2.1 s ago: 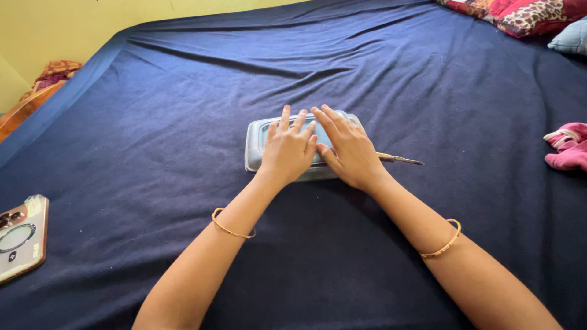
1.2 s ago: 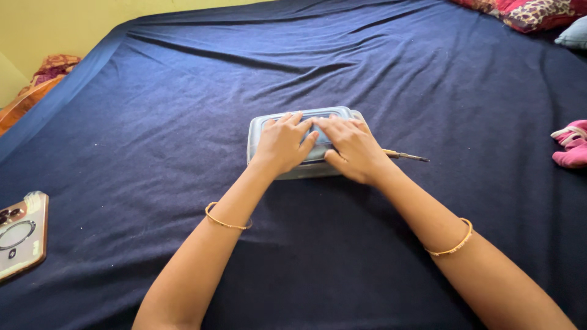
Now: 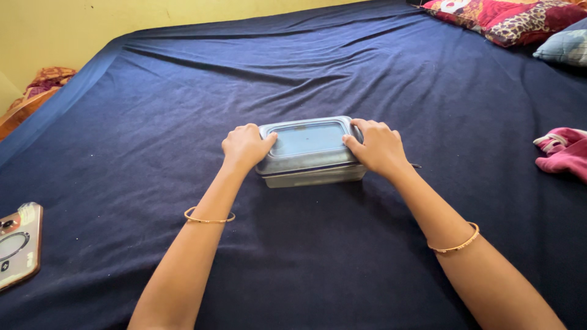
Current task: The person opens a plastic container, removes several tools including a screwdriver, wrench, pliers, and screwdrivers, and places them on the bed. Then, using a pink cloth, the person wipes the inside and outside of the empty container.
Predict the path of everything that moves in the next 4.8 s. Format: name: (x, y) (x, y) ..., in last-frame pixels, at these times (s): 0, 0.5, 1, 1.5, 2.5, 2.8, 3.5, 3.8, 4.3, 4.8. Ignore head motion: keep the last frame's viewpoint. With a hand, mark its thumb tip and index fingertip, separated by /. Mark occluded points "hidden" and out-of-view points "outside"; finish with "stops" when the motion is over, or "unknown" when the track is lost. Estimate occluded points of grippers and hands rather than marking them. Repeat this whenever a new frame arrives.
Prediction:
blue plastic lid: (308, 143) (310, 141) (315, 144) (311, 146) (314, 138) (318, 138) (322, 125) (327, 119) (351, 63) (390, 69)
left hand: (276, 136)/(255, 138) (276, 138)/(262, 142) (281, 142)/(268, 143) (275, 137)/(258, 144) (274, 132)/(255, 139) (282, 124)/(260, 118) (285, 105)/(267, 86) (289, 100)/(270, 72) (310, 100)/(292, 40) (354, 155)/(360, 110)
right hand: (344, 137)/(353, 121) (345, 140)/(358, 130) (354, 144)/(368, 139) (339, 127)/(361, 129) (341, 115)/(359, 108) (348, 115)/(364, 104) (332, 109)/(334, 76) (342, 100)/(346, 72) (374, 70)/(384, 38) (403, 102)/(413, 88)

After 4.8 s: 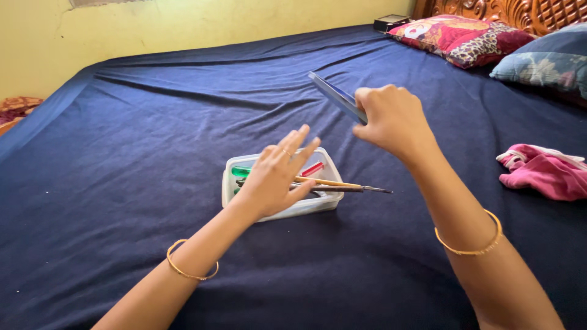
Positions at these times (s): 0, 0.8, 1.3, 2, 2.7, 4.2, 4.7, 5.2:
blue plastic lid: (339, 98) (415, 140) (415, 145) stops
long yellow screwdriver with green handle: (318, 182) (318, 182) (318, 182) (298, 148) (300, 160) (254, 83) (234, 189) (238, 209)
left hand: (314, 183)/(315, 138) (303, 200)/(306, 166) (253, 165)/(258, 156) (263, 164)/(257, 159) (265, 169)/(256, 164) (287, 153)/(287, 142) (263, 220)/(261, 215) (247, 206)/(252, 218)
right hand: (359, 127)/(367, 113) (375, 157)/(391, 145) (296, 169)/(307, 162) (296, 151)/(300, 150) (295, 161)/(307, 160) (284, 161)/(275, 134) (306, 213)/(298, 197) (305, 216)/(313, 202)

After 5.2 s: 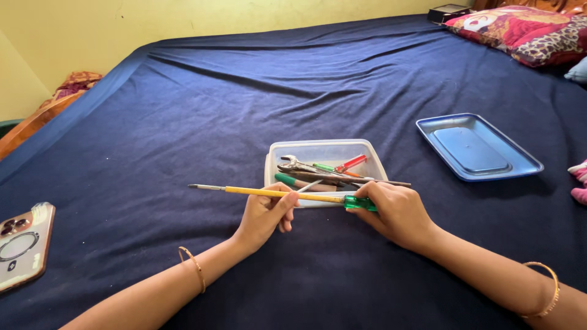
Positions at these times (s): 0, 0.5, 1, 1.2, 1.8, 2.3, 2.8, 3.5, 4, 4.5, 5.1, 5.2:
long yellow screwdriver with green handle: (295, 195) (293, 200) (292, 204) (296, 206) (297, 195) (293, 194) (295, 187) (302, 194) (308, 190) (324, 170) (419, 117) (426, 131)
left hand: (294, 193)/(296, 206) (297, 197)/(299, 214) (308, 205)/(305, 222) (311, 208)/(307, 223) (302, 195)/(305, 214) (295, 192)/(300, 210) (275, 180)/(284, 190) (281, 183)/(287, 186) (280, 181)/(288, 184) (276, 152)/(296, 147) (315, 221)/(331, 191) (314, 221)/(330, 191)
right hand: (351, 210)/(361, 197) (356, 217)/(361, 202) (358, 226)/(366, 212) (363, 224)/(370, 206) (357, 223)/(368, 208) (352, 221)/(363, 208) (367, 204)/(367, 197) (359, 222)/(360, 207) (372, 210)/(366, 195) (376, 218)/(379, 202) (428, 157)/(440, 159) (432, 157)/(444, 161)

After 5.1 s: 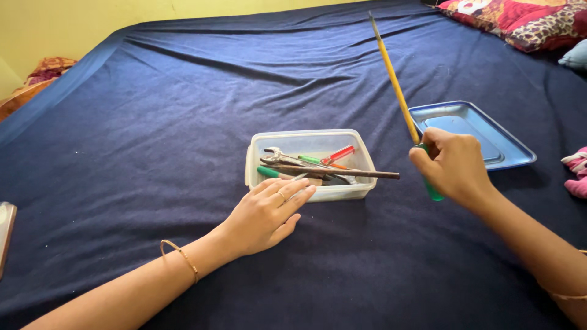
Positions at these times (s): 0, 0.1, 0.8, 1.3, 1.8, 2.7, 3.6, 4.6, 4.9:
long yellow screwdriver with green handle: (404, 108) (411, 123) (404, 158) stops
long rusty brown metal tool: (330, 171) (330, 171) (330, 171) (324, 175) (328, 173) (312, 155) (314, 168) (399, 116) (424, 142)
left hand: (298, 218)/(313, 187) (297, 218)/(312, 187) (285, 197)/(291, 172) (273, 184)/(278, 157) (271, 164)/(279, 160) (275, 151)/(282, 139) (280, 161)/(282, 169) (296, 198)/(301, 177) (296, 199)/(295, 186)
right hand: (414, 150)/(425, 152) (417, 150)/(430, 153) (404, 157)/(413, 156) (346, 181)/(354, 177) (351, 179)/(359, 179) (357, 174)/(352, 182) (350, 188)/(348, 177) (393, 154)/(401, 147) (419, 153)/(427, 152)

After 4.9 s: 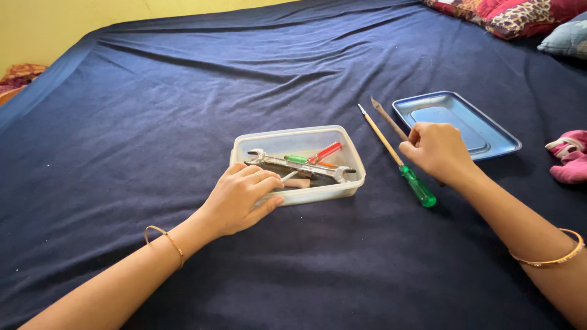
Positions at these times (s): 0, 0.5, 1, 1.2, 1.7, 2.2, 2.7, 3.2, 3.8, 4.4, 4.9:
long rusty brown metal tool: (403, 136) (399, 156) stops
worn open-ended metal wrench: (302, 166) (302, 166) (302, 166) (292, 167) (298, 159) (293, 147) (300, 167) (300, 166) (296, 172) stops
left hand: (280, 201)/(278, 187) (281, 200)/(277, 189) (278, 204)/(273, 194) (272, 200)/(268, 194) (252, 173)/(253, 153) (245, 155)/(231, 130) (261, 173)/(252, 163) (258, 171)/(250, 168) (252, 170)/(246, 168) (254, 169)/(247, 176) (252, 167)/(246, 173)
right hand: (403, 144)/(411, 142) (388, 144)/(392, 143) (316, 176)/(325, 166) (315, 179)/(325, 173) (316, 167)/(326, 154) (322, 166)/(335, 155) (333, 179)/(343, 166) (338, 177)/(340, 162) (336, 182)/(336, 172) (331, 192)/(331, 170) (332, 190)/(332, 172)

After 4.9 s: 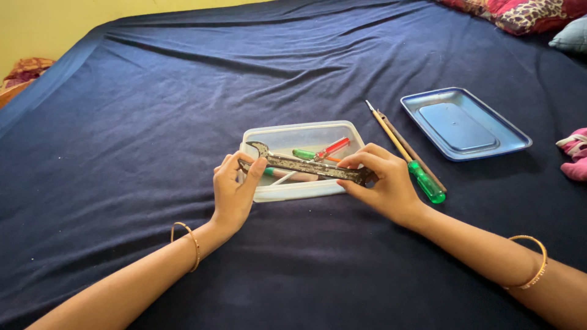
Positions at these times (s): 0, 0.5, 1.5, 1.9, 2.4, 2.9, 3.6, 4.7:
worn open-ended metal wrench: (308, 166) (310, 156) (308, 162) (308, 160) (308, 163) (307, 164) (309, 162) (329, 156)
left hand: (263, 159)/(257, 165) (269, 168)/(261, 151) (261, 157)/(258, 161) (259, 158)/(253, 150) (259, 158)/(252, 155) (259, 164)/(252, 155) (264, 167)/(256, 156) (279, 185)/(280, 178)
right hand: (341, 183)/(342, 165) (340, 173)/(342, 164) (338, 186)/(352, 165) (338, 179)/(343, 161) (337, 180)/(341, 161) (336, 179)/(342, 164) (341, 175)/(344, 160) (353, 163)/(354, 156)

